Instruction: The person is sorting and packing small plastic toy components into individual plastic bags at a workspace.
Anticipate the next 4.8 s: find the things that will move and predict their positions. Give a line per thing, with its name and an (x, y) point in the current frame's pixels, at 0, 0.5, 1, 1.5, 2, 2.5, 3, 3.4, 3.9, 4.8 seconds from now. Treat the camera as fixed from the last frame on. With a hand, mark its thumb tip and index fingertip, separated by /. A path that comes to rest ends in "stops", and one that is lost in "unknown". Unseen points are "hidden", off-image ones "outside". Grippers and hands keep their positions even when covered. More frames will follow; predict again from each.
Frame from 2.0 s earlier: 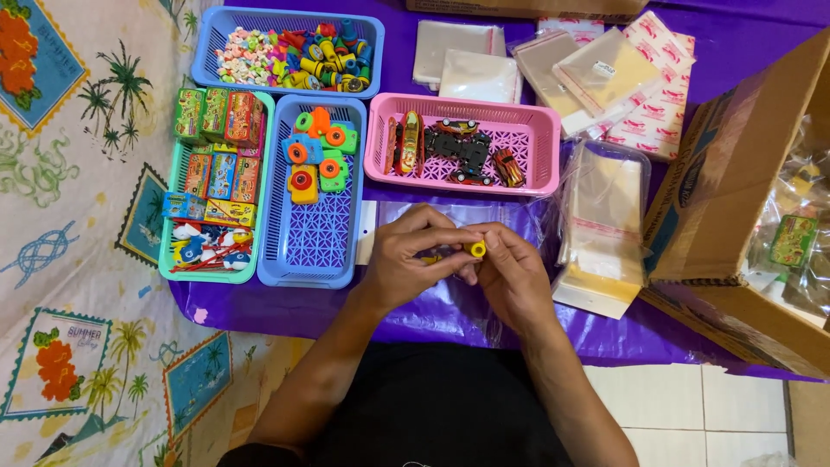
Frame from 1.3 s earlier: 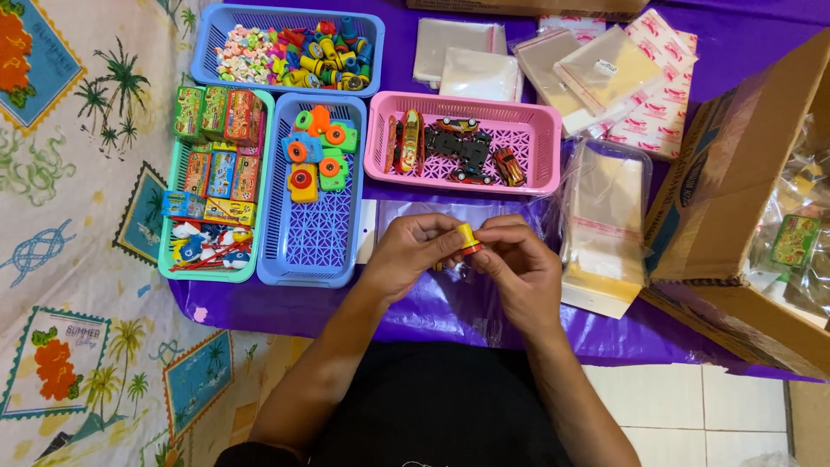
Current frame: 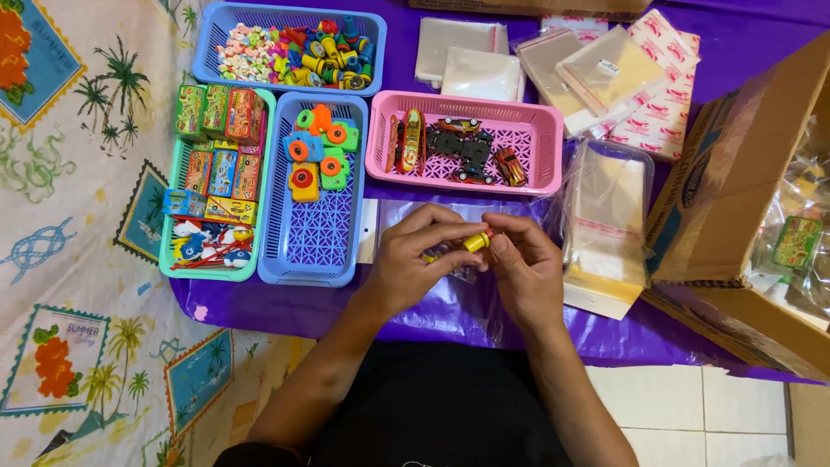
yellow toy stamp with red rim: (477, 241) (480, 246) (475, 245) (464, 237) (482, 238) (498, 282) (482, 281) stops
yellow toy stamp with dark band: (431, 257) (434, 256) (429, 250) (430, 255) (431, 258) (432, 262) (451, 253) (457, 243) (443, 241) (444, 246)
left hand: (480, 253)/(483, 220) (487, 267)/(486, 221) (478, 255)/(476, 225) (479, 258)/(454, 239) (468, 225)/(474, 258) (449, 271)/(450, 242) (457, 266)/(457, 236) (456, 249)/(460, 226) (452, 246)/(446, 227) (452, 249)/(448, 234)
right hand: (499, 236)/(492, 217) (501, 232)/(486, 227) (487, 237)/(471, 229) (475, 251)/(474, 218) (476, 257)/(491, 216) (494, 293)/(490, 275) (467, 288)/(475, 266) (454, 252)/(455, 224) (450, 249)/(449, 234) (452, 253)/(453, 241)

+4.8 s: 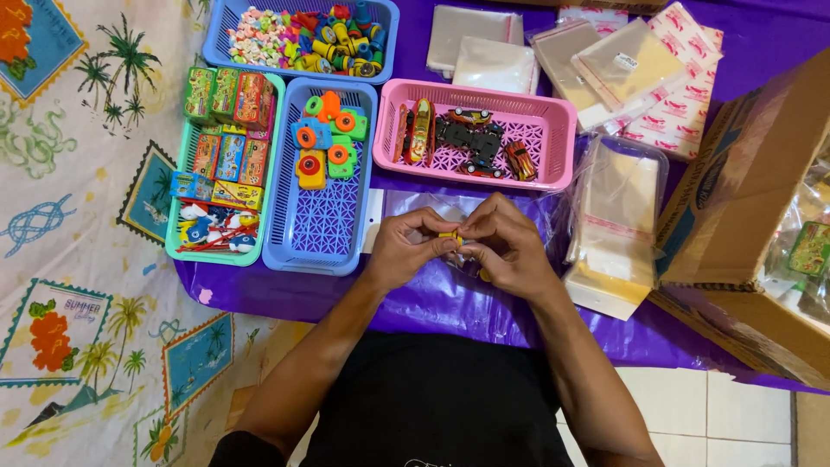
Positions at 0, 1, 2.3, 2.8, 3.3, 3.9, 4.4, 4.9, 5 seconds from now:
yellow toy stamp with dark band: (450, 237) (448, 235) (445, 239) (445, 225) (454, 225) (456, 231) stops
left hand: (459, 241)/(455, 226) (438, 228)/(460, 223) (435, 223)/(456, 229) (434, 220)/(447, 212) (457, 231)/(452, 217) stops
right hand: (458, 245)/(460, 233) (486, 236)/(481, 220) (481, 244)/(474, 224) (477, 236)/(472, 216) (460, 234)/(466, 212) stops

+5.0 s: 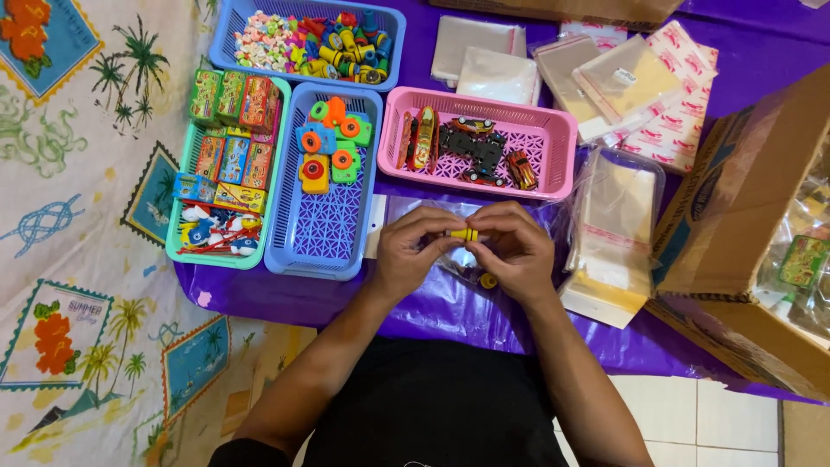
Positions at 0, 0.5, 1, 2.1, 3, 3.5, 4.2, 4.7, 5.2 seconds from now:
left hand: (466, 236)/(465, 221) (466, 235)/(467, 221) (465, 235)/(468, 224) (465, 232)/(467, 218) (464, 235)/(463, 216) (460, 231)/(461, 215) (465, 237)/(465, 220) (457, 230)/(452, 201) (462, 237)/(452, 205)

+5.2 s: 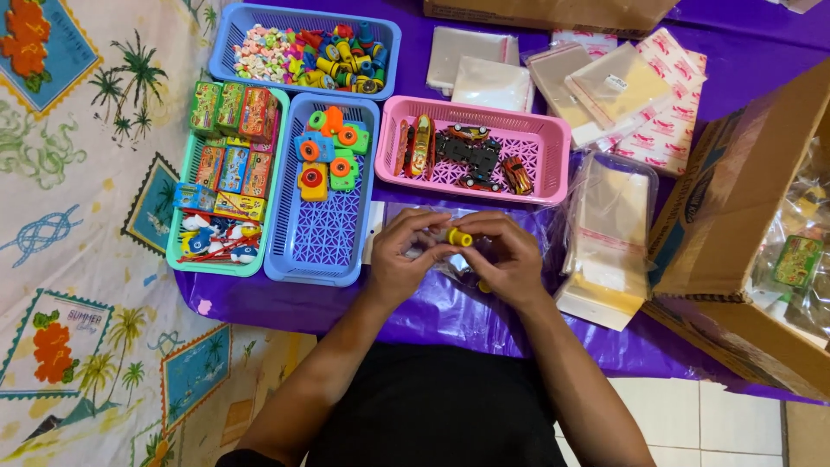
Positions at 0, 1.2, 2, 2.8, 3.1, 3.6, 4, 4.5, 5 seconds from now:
yellow toy stamp with dark band: (459, 237) (463, 244) (468, 243) (487, 252) (490, 253) (494, 257) (497, 260) (501, 264) (518, 263)
small clear plastic bag: (455, 262) (458, 267) (464, 274) (463, 266) (469, 260) (472, 265) (460, 262) (465, 259) (467, 270)
left hand: (458, 243)/(447, 212) (468, 266)/(465, 229) (471, 256)/(467, 235) (473, 264)/(451, 251) (462, 259)/(457, 253) (461, 257)/(459, 259) (453, 239)/(454, 237) (461, 240)/(462, 235) (459, 244)/(455, 205)
right hand: (454, 245)/(461, 228) (471, 233)/(461, 238) (467, 250)/(463, 225) (494, 260)/(489, 246) (495, 264)/(489, 248) (501, 268)/(486, 256) (490, 269)/(479, 255) (477, 254)/(481, 253) (489, 261)/(500, 255)

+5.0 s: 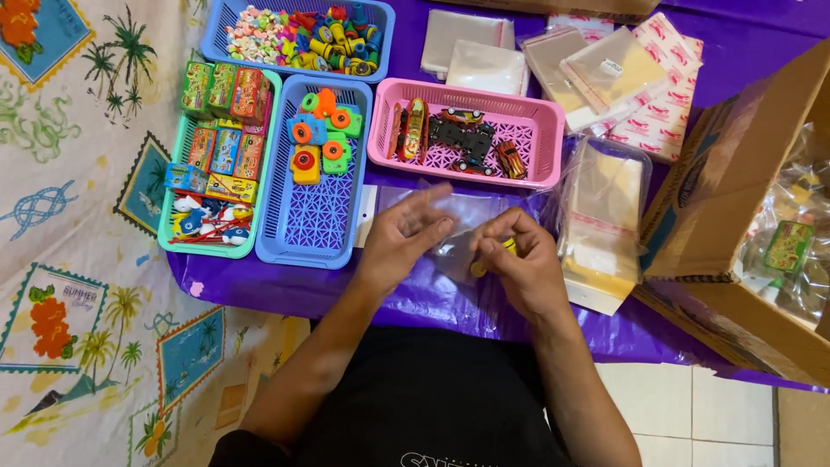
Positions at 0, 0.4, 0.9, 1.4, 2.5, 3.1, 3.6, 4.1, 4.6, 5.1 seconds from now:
yellow toy stamp with dark band: (508, 244) (515, 231) (523, 222) (538, 224) (496, 239) (475, 237) (465, 237) (463, 240) (454, 242) (445, 236)
small clear plastic bag: (458, 252) (464, 236) (468, 237) (465, 250) (467, 255) (471, 261) (468, 259) (465, 264) (481, 255) (490, 246)
left hand: (450, 224)/(446, 186) (450, 223)/(444, 214) (444, 221)/(447, 208) (450, 232)/(453, 203) (452, 236)/(458, 205) (463, 242)/(468, 216) (461, 254)/(462, 236) (457, 244)/(467, 227) (461, 257)/(473, 216) (461, 255)/(467, 212)
right hand: (480, 242)/(491, 236) (496, 223)/(492, 204) (509, 232)/(526, 213) (530, 225)/(544, 212) (493, 250)/(501, 239) (474, 244)/(494, 251) (479, 237)/(488, 231) (493, 235)/(505, 186) (507, 227)/(520, 177) (516, 230)/(528, 188)

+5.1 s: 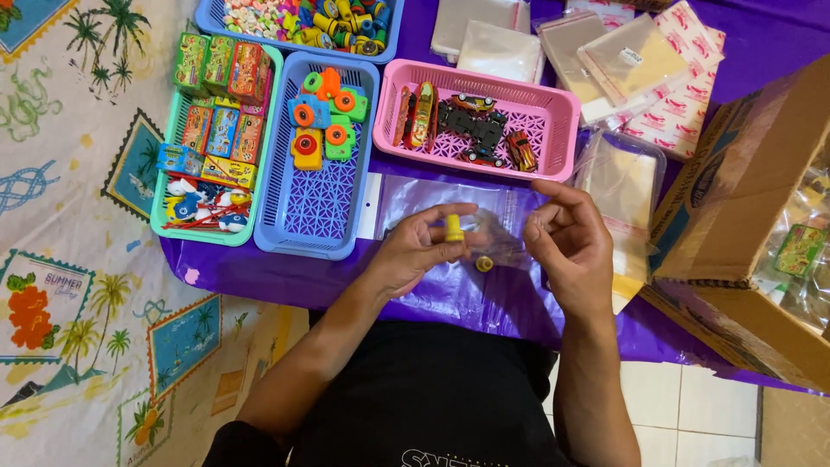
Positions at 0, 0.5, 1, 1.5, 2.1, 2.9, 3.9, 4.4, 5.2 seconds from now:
yellow toy stamp with red rim: (484, 263) (484, 263) (484, 263) (484, 263) (488, 266) (509, 206) (456, 234) (442, 213) (451, 225)
yellow toy stamp with dark band: (453, 228) (451, 225) (456, 214) (453, 217) (434, 195) (435, 197) (449, 206) (427, 192) (445, 190)
small clear plastic bag: (499, 240) (492, 242) (500, 244) (487, 238) (466, 233) (472, 224) (477, 230) (458, 218) (464, 212)
left hand: (469, 249)/(475, 204) (461, 248)/(468, 213) (452, 232)/(459, 215) (449, 222)/(455, 212) (426, 196)/(440, 191) (430, 203)/(444, 190) (442, 213)/(450, 202) (425, 197)/(432, 182) (443, 217)/(442, 185)
right hand: (528, 225)/(543, 181) (526, 230)/(540, 184) (515, 235)/(520, 194) (504, 240)/(508, 196) (470, 279)/(469, 263) (504, 213)/(525, 203) (500, 228)/(482, 222) (483, 247)/(476, 202) (473, 249)/(466, 223)

